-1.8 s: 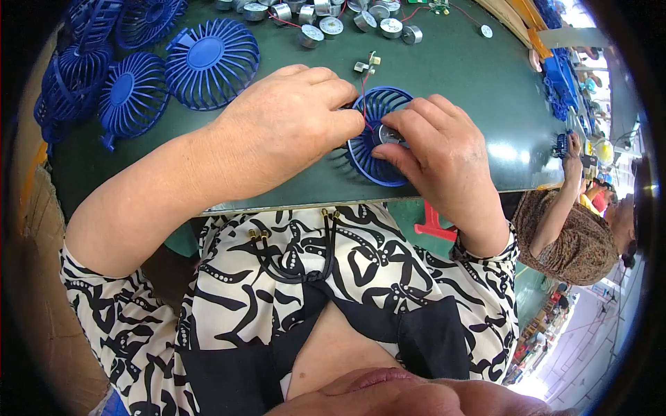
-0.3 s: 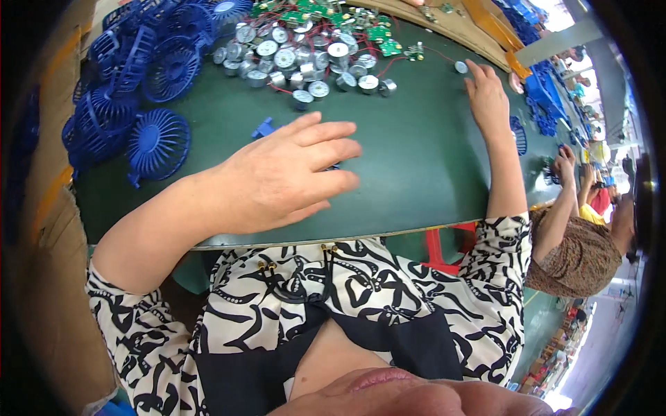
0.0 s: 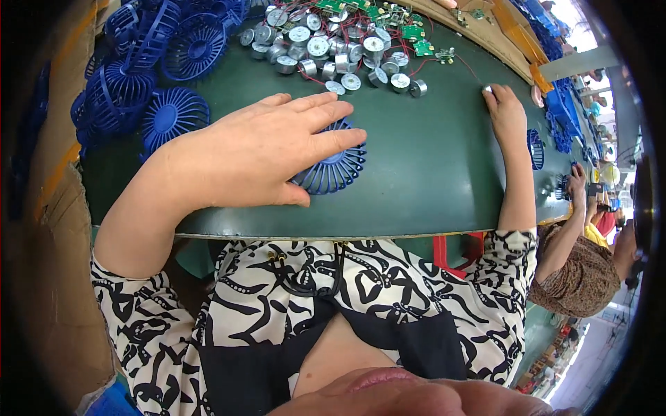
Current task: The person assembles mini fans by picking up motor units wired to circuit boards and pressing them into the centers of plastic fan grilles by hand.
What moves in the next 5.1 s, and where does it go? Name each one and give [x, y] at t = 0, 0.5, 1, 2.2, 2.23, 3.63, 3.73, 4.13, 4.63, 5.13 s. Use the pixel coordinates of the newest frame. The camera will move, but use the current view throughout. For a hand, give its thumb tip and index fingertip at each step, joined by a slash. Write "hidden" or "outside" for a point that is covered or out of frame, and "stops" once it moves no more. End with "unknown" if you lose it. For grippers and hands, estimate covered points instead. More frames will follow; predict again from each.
blue fan grille: [328, 156] [381, 185] [406, 162] [401, 182] [401, 182] [519, 131] stops
blue fan grille: [194, 48] [194, 48] [194, 48] [194, 48] [194, 48] [380, 175] [378, 171] [375, 173] [372, 170] [378, 168]
silver motor with wired circuit board: [487, 90] [490, 150] [485, 150] [394, 179] [396, 180] [519, 132] stops
silver motor with wired circuit board: [418, 88] [418, 88] [418, 88] [418, 88] [418, 88] [418, 88] [425, 89] [454, 93] [496, 103] [497, 113]
left hand: [298, 190]/[355, 135] [347, 227]/[405, 162] [347, 162]/[379, 136] [364, 160]/[374, 151] [366, 160]/[374, 150] [332, 177]/[342, 168] [331, 172]/[343, 163] [341, 226]/[371, 208] [329, 209]/[354, 190] [324, 175]/[351, 159]
right hand: [487, 94]/[487, 89] [491, 144]/[492, 141] [477, 151]/[481, 146] [389, 232]/[392, 186] [388, 229]/[391, 187] [417, 100]/[423, 79] [397, 92]/[408, 69] [403, 64]/[408, 64] [463, 72]/[470, 70] [438, 85]/[436, 72]

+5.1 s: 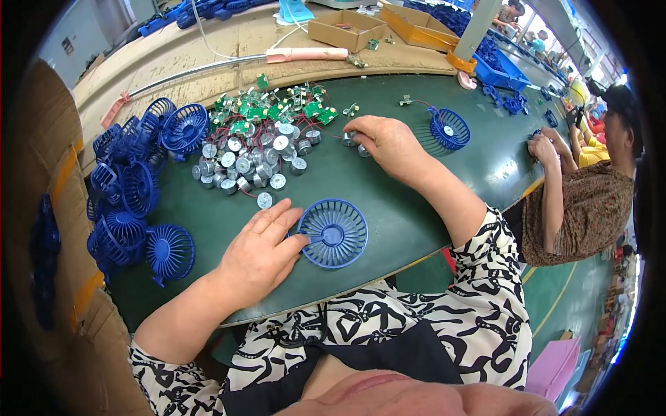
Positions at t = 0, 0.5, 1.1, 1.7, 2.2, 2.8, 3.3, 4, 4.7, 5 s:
blue fan grille: [332, 234] [331, 247] [331, 246] [332, 245] [332, 242] [327, 245] [320, 248] [336, 233] [428, 114] [428, 114]
blue fan grille: [184, 128] [184, 128] [184, 128] [184, 128] [184, 128] [184, 128] [184, 128] [184, 128] [271, 213] [292, 242]
silver motor with wired circuit board: [364, 150] [364, 150] [392, 151] [393, 163] [369, 208] [325, 250] [313, 251] [340, 232] [427, 114] [427, 114]
left hand: [289, 258]/[301, 240] [288, 257]/[298, 243] [290, 258]/[299, 245] [294, 257]/[301, 243] [288, 253]/[296, 242] [297, 255]/[303, 242] [296, 257]/[302, 244] [244, 214]/[254, 192] [271, 256]/[268, 250] [289, 296]/[300, 265]
right hand: [354, 139]/[348, 128] [371, 133]/[364, 118] [383, 155]/[397, 147] [399, 159]/[401, 153] [356, 216]/[360, 195] [350, 251]/[338, 232] [341, 255]/[338, 237] [345, 266]/[324, 241] [340, 158]/[333, 138] [346, 148]/[346, 135]

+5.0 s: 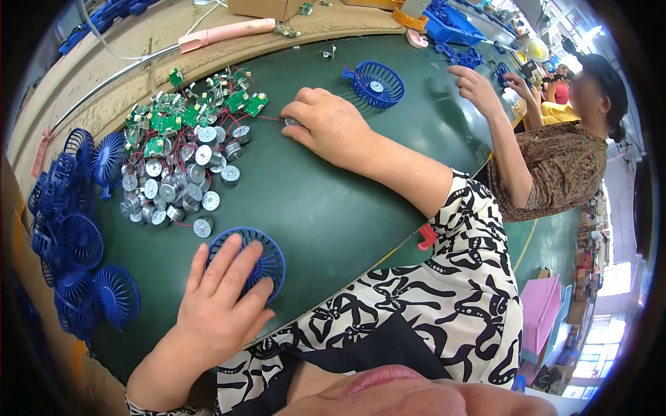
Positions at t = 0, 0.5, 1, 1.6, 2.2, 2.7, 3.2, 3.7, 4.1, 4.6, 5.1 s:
blue fan grille: [247, 266] [232, 262] [229, 226] [237, 185] [286, 246] [288, 247] [295, 248] [292, 249] [297, 255] [269, 230] [298, 262]
silver motor with wired circuit board: [291, 123] [293, 153] [293, 153] [293, 153] [293, 153] [293, 153] [293, 153] [293, 153] [317, 151] [345, 149] [344, 145]
left hand: [261, 318]/[262, 287] [235, 307]/[239, 258] [206, 263]/[218, 232] [217, 223]/[227, 191] [249, 264]/[255, 245] [254, 270]/[257, 251] [259, 268]/[267, 249] [253, 270]/[263, 251] [259, 279]/[265, 263] [238, 263]/[241, 248] [258, 286]/[267, 271]
right hand: [286, 134]/[284, 119] [308, 103]/[314, 94] [298, 113]/[301, 96] [319, 76]/[322, 72] [373, 35]/[359, 39] [366, 47]/[359, 57] [367, 50]/[362, 58] [337, 70]/[334, 79] [292, 140]/[289, 130] [336, 149]/[330, 122] [350, 149]/[338, 131]

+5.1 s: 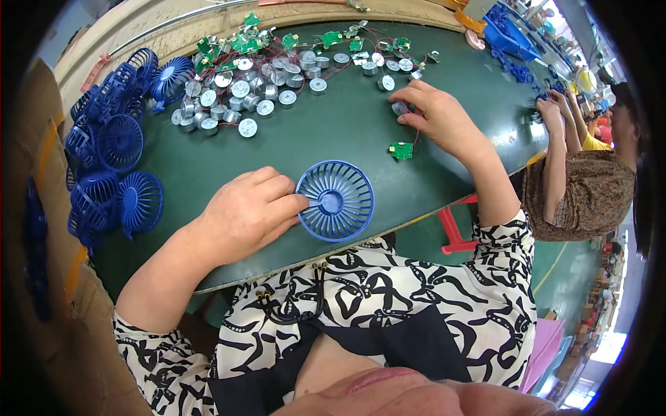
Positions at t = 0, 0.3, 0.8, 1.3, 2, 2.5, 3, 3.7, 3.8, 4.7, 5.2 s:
blue fan grille: [335, 201] [320, 205] [312, 214] [292, 216] [274, 209] [306, 201] [402, 157] [510, 95] [510, 95] [510, 95] hidden
blue fan grille: [120, 142] [120, 142] [120, 142] [120, 142] [120, 142] [120, 142] [119, 132] [115, 143] [112, 137] [272, 177] [285, 162]
silver motor with wired circuit board: [400, 107] [426, 61] [409, 129] [351, 186] [343, 184] [336, 191] [375, 150] [480, 97] [480, 97] hidden hidden
left hand: [287, 220]/[301, 204] [287, 220]/[301, 202] [292, 219]/[303, 205] [295, 210]/[303, 196] [296, 209]/[303, 194] [268, 177]/[268, 151] [137, 144]/[138, 121] [141, 140]/[137, 137] [134, 125]/[131, 126] [254, 181]/[262, 144] [248, 202]/[255, 156]
right hand: [403, 119]/[394, 100] [416, 77]/[421, 63] [404, 130]/[405, 123] [354, 201]/[344, 179] [342, 204]/[336, 175] [357, 231]/[333, 197] [379, 194]/[376, 159] [408, 66]/[408, 62] [414, 62]/[412, 57] [381, 147]/[378, 119] [385, 143]/[388, 124]

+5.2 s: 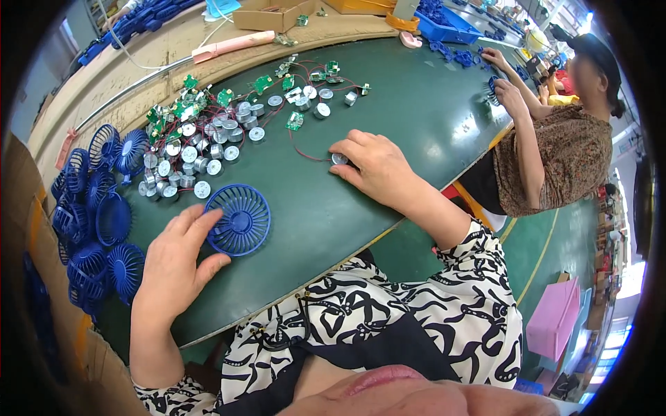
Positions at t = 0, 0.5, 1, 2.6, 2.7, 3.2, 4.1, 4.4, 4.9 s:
blue fan grille: [237, 219] [269, 241] [252, 254] [310, 211] [377, 145] [491, 94] [491, 94] [491, 94] hidden
blue fan grille: [112, 218] [112, 218] [112, 218] [137, 180] [208, 212] [251, 233] [273, 218] [276, 222] [284, 234]
silver motor with wired circuit board: [339, 158] [300, 208] [281, 236] [307, 203] [342, 176] [443, 105] hidden hidden hidden
silver motor with wired circuit board: [322, 109] [322, 109] [322, 109] [322, 109] [322, 109] [326, 110] [398, 149] [357, 167] [282, 241]
left hand: [219, 258]/[214, 217] [253, 260]/[255, 242] [256, 263]/[255, 248] [161, 204]/[149, 196] [232, 240]/[226, 223] [236, 236]/[229, 213] [242, 260]/[247, 234] [243, 255]/[246, 234] [253, 264]/[256, 249]
right hand: [335, 172]/[333, 154] [307, 221]/[303, 200] [296, 242]/[278, 228] [328, 230]/[306, 206] [374, 172]/[376, 144] [326, 118]/[331, 104] [387, 155]/[398, 143] [350, 174]/[356, 165] [296, 255]/[283, 239]

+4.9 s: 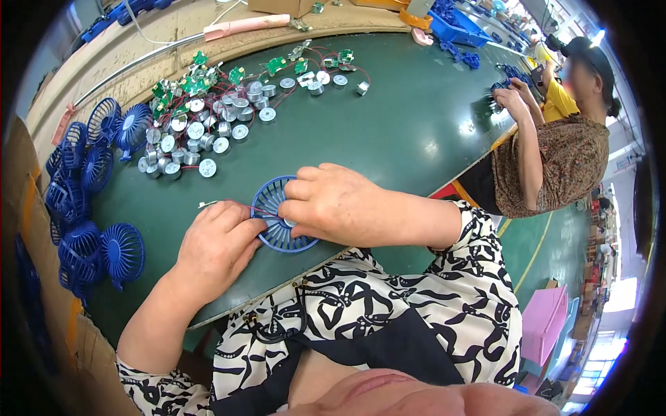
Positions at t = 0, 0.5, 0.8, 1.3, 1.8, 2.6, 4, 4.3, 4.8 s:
blue fan grille: [288, 213] [318, 196] [319, 196] [300, 207] [287, 205] [449, 101] stops
blue fan grille: [122, 253] [122, 253] [122, 253] [122, 253] [122, 253] [160, 226] [262, 233] [284, 225] [282, 226]
silver motor with wired circuit board: [288, 218] [295, 204] [291, 207] [292, 211] [284, 209] hidden hidden hidden hidden
silver motor with wired circuit board: [362, 88] [362, 88] [362, 88] [362, 88] [362, 88] [362, 88] [363, 157] [303, 210] [289, 220]
left hand: [254, 243]/[259, 226] [263, 232]/[268, 214] [261, 231]/[265, 216] [261, 234]/[264, 223] [250, 233]/[257, 219] [169, 253]/[146, 219] [218, 258]/[228, 220] [253, 259]/[253, 237] [254, 255]/[254, 239]
right hand: [299, 235]/[288, 217] [310, 214]/[302, 197] [307, 217]/[300, 199] [304, 231]/[296, 206] [309, 245]/[284, 218] [392, 104]/[398, 86] [359, 167]/[362, 152] [310, 221]/[297, 202] [303, 231]/[278, 216]

